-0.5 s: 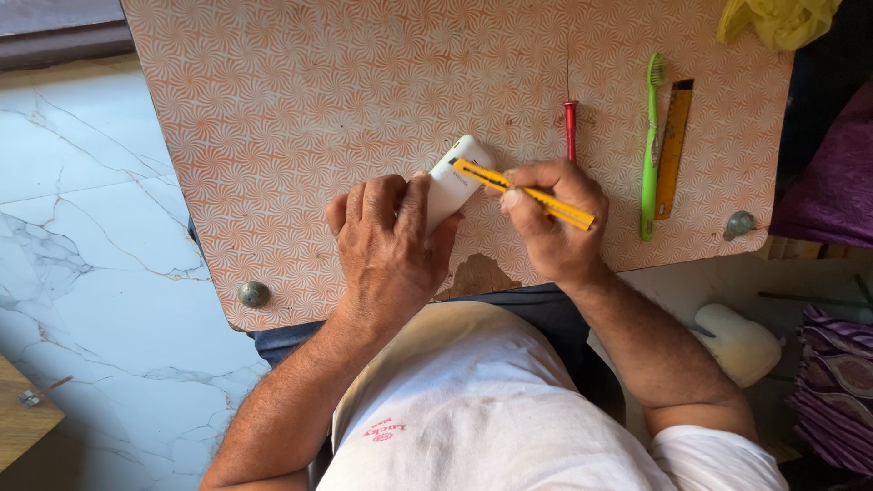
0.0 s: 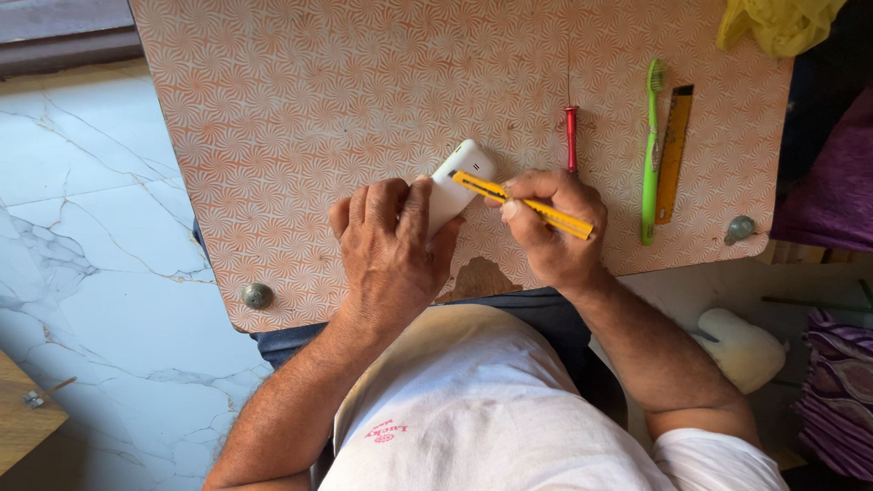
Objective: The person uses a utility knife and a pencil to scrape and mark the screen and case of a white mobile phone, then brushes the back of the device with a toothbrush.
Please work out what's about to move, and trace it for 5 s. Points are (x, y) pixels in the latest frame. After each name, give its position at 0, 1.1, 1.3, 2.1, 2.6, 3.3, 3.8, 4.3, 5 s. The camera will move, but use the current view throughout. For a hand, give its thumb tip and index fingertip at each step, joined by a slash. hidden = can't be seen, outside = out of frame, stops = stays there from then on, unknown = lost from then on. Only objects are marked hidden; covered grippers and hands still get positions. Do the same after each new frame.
white mobile phone: (446, 191) (437, 182) (435, 184) (441, 178) stops
yellow utility knife: (524, 205) (515, 190) (562, 124) (562, 124) (562, 124) (562, 124) (562, 124) (562, 124) (574, 135)
green toothbrush: (651, 151) (651, 151) (651, 151) (545, 167) (544, 178) (515, 151) (517, 154) (520, 172) (528, 131)
red screwdriver: (572, 145) (572, 145) (572, 145) (572, 145) (572, 145) (572, 145) (572, 145) (572, 145) (658, 121)
left hand: (456, 227)/(426, 178) (442, 212)/(415, 172) stops
right hand: (514, 203)/(516, 192) (504, 199)/(499, 179) (567, 168)/(572, 145) (507, 191)/(546, 157) (558, 197)/(556, 149) (527, 197)/(511, 158) (535, 202)/(508, 170) (521, 196)/(536, 174) (569, 158)/(580, 142)

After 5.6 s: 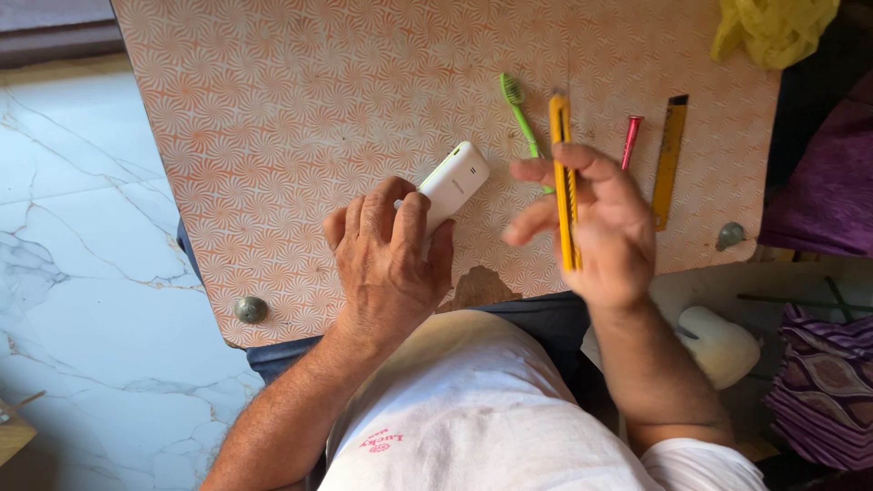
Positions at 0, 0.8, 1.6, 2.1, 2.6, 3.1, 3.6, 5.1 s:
yellow utility knife: (565, 183) (520, 210) (517, 203) (522, 202) (516, 203) (514, 211) (522, 217) (522, 229)
left hand: (446, 226)/(425, 203) (449, 226)/(426, 201) (454, 232)/(427, 204) (456, 233)/(426, 204) (454, 231)/(427, 206) (455, 234)/(426, 205) (449, 230)/(431, 210) (450, 229)/(443, 215)
right hand: (567, 217)/(555, 152) (510, 208)/(511, 193) (511, 199)/(508, 188) (515, 194)/(511, 185) (508, 201)/(507, 190) (508, 202)/(506, 191) (513, 211)/(521, 200) (506, 215)/(513, 207)

